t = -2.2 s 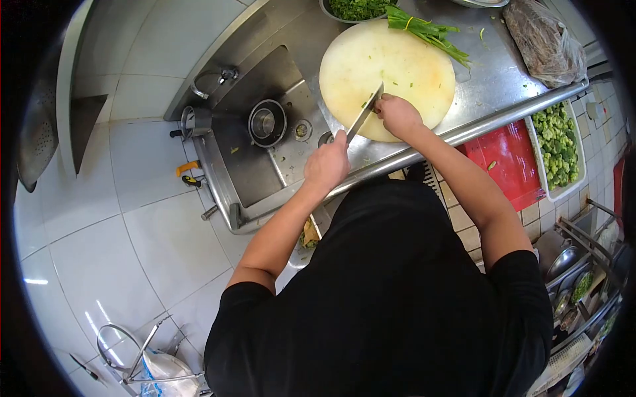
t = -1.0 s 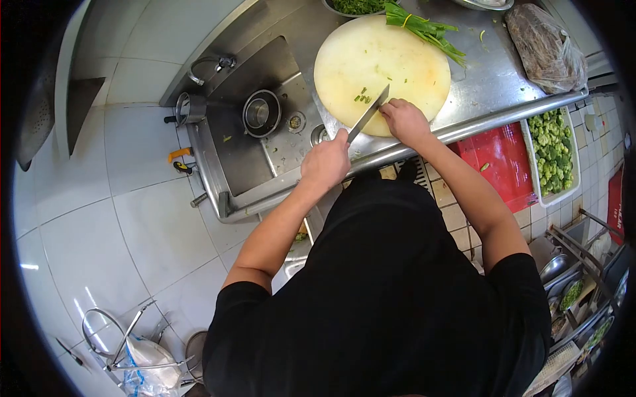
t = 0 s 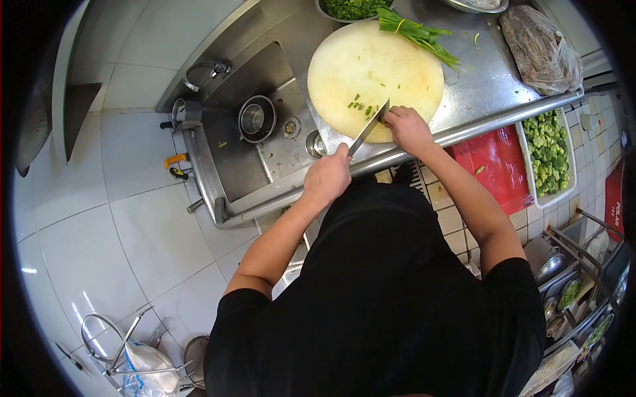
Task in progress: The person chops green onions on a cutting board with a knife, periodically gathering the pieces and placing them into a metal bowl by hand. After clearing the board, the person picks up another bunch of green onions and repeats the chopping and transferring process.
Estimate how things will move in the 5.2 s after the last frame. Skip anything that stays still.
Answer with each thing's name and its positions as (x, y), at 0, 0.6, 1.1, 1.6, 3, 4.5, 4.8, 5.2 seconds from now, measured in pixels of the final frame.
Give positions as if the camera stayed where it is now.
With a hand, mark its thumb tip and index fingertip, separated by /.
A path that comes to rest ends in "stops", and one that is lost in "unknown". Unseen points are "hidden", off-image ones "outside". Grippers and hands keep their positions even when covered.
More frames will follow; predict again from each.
cleaver with wooden handle: (369, 128) (368, 128) (333, 123) (322, 32) (342, 94) (357, 113) (363, 107) (366, 102)
bunch of long green onions: (415, 34) (415, 34) (415, 34) (415, 34) (386, 103) (391, 123) stops
left hand: (349, 160)/(342, 158) (350, 156)/(343, 154) (326, 144)/(325, 144) (326, 52)/(325, 51) (325, 132)/(323, 125) (337, 144)/(332, 138) (344, 138)/(338, 132) (343, 137)/(337, 130)
right hand: (389, 124)/(388, 121) (397, 130)/(396, 127) (358, 102)/(383, 84) outside (372, 105)/(372, 95) (370, 116)/(370, 112) stops

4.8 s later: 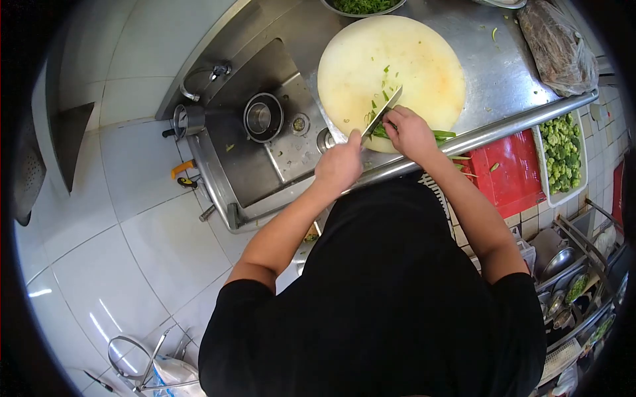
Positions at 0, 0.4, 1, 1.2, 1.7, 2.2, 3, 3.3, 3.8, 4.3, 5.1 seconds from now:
cleaver with wooden handle: (381, 114) (385, 110) (380, 121) (389, 109) (388, 116) (390, 115) (392, 120) (397, 117) (396, 123) (395, 126) (378, 82)
bunch of long green onions: (412, 135) (413, 135) (419, 140) (418, 139) (421, 139) (422, 138) (425, 140) (425, 139) (427, 140) (428, 140) (436, 91)
pile of chopped green onions: hidden hidden (375, 111) (375, 111) (375, 111) (375, 111) (375, 111) (375, 111) (375, 111) (375, 111) (373, 90)
left hand: (362, 148)/(355, 142) (361, 149)/(354, 141) (366, 156)/(356, 149) (370, 141)/(362, 135) (371, 153)/(364, 147) (371, 146)/(363, 139) (373, 157)/(366, 151) (377, 155)/(372, 146) (380, 159)/(373, 153) (378, 162)/(370, 155) (365, 119)/(352, 108)
right hand: (389, 124)/(389, 121) (390, 126)/(390, 121) (391, 128)/(391, 123) (394, 128)/(393, 124) (393, 129)/(394, 123) (397, 128)/(399, 124) (400, 133)/(400, 129) (400, 131)/(401, 124) (402, 134)/(403, 127) (403, 136)/(403, 129) (431, 83)/(437, 62)

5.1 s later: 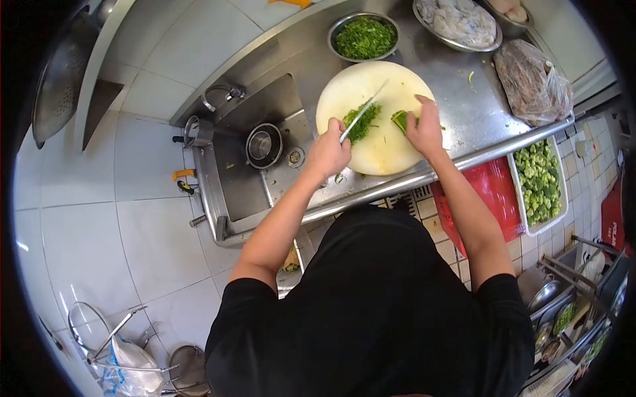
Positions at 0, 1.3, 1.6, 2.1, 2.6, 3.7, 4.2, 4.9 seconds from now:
cleaver with wooden handle: (362, 112) (352, 90) (354, 118) (335, 132) (352, 131) (334, 89) (345, 96) (345, 96)
bunch of long green onions: (411, 123) (417, 130) (417, 130) (417, 130) (417, 130) (417, 130) (408, 128) (334, 137)
yellow rubber band: (399, 119) (402, 112) (402, 112) (402, 112) (402, 112) (402, 112) (407, 109) (348, 120)
left hand: (349, 141)/(340, 131) (324, 109)/(330, 95) (318, 127)/(327, 120) (321, 148)/(320, 153) (351, 156)/(350, 161) (321, 113)/(326, 97) (360, 129)/(359, 122) (327, 135)/(325, 128)
right hand: (407, 116)/(413, 98) (362, 146)/(397, 138) (378, 135)/(398, 123) (346, 127)/(368, 113) (358, 113)/(381, 105) (367, 8)/outside (394, 117)/(414, 115) (339, 117)/(337, 116)

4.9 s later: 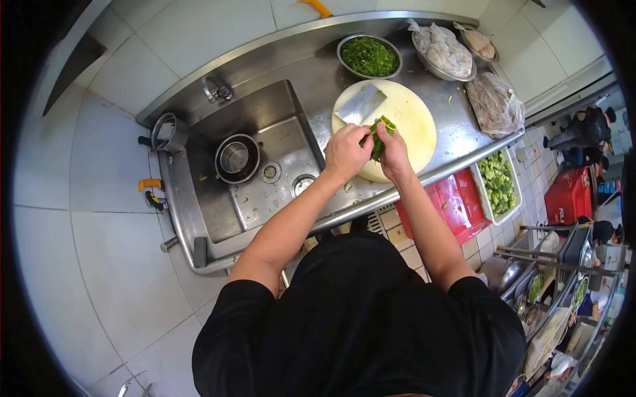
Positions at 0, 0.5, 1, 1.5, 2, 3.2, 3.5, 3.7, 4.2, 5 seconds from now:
bunch of long green onions: (380, 139) (363, 141) (362, 138) (367, 145) (391, 148) (418, 142) (432, 140) (420, 156) (388, 178) (379, 183)
yellow rubber band: (388, 126) (372, 130) (378, 115) (392, 126) (408, 138) (443, 124) (451, 121) (427, 129) (371, 162) (405, 149)
left hand: (372, 137)/(370, 130) (356, 133)/(355, 136) (331, 196)/(327, 201) (339, 174)/(335, 170) (372, 161)/(370, 162) (391, 162)/(386, 149) (403, 148)/(399, 148) (392, 147)/(389, 150) (368, 176)/(360, 180) (248, 244)/(251, 240)
right hand: (383, 122)/(374, 122) (357, 129)/(360, 127) (364, 116)/(362, 119) (382, 122)/(377, 121) (396, 132)/(395, 132) (440, 117)/(433, 121) (450, 118)/(445, 122) (424, 126)/(423, 134) (369, 174)/(368, 176) (391, 134)/(384, 142)

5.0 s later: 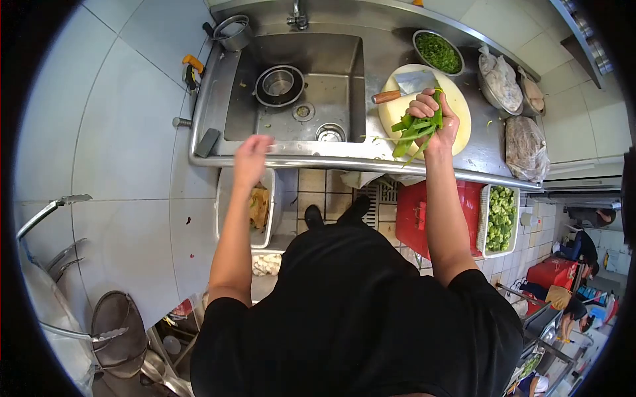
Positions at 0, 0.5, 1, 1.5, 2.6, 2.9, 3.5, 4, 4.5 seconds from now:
bunch of long green onions: (420, 124) (448, 125) (478, 133) (475, 125) (440, 134) (436, 144) (438, 144) (437, 144) (442, 135)
yellow rubber band: (451, 111) (481, 106) (513, 115) (490, 106) (426, 70) outside hidden hidden hidden
left hand: (267, 140)/(270, 139) (404, 140)/(409, 130) (352, 106)/(352, 113) (270, 168)/(267, 165) (426, 67)/(423, 67) outside outside (472, 24)/(466, 22) (399, 104)/(394, 87)
right hand: (444, 93)/(438, 93) (481, 103)/(473, 100) (511, 111)/(505, 108) (488, 112)/(481, 104) (438, 129)/(438, 126) (430, 134)/(434, 128) (429, 134)/(435, 128) (429, 134)/(434, 126) (437, 132)/(442, 127)

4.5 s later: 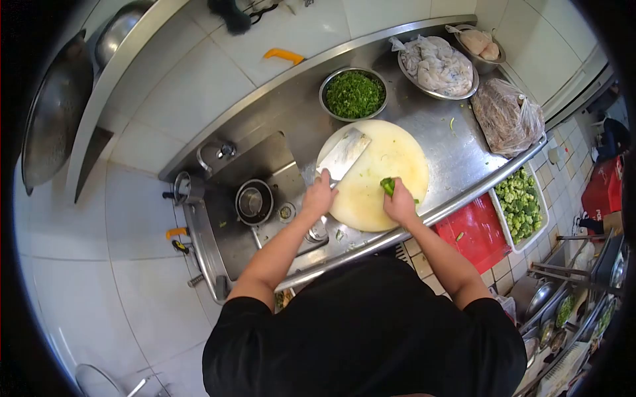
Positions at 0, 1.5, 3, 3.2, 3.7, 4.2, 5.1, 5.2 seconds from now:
cleaver with wooden handle: (343, 157) (356, 176) (357, 191) (355, 195) (355, 195) (355, 194) (354, 198) (354, 201)
bunch of long green onions: (396, 193) (390, 191) (382, 203) (384, 202) (381, 202) (383, 202) (383, 208) (383, 210)
left hand: (338, 191)/(326, 175) (343, 213)/(340, 206) (343, 224)/(339, 220) (340, 226)/(336, 222) stops
right hand: (390, 193)/(393, 183) (377, 187)/(380, 171) (366, 199)/(369, 195) (368, 198)/(371, 192) (365, 206)/(367, 200) stops

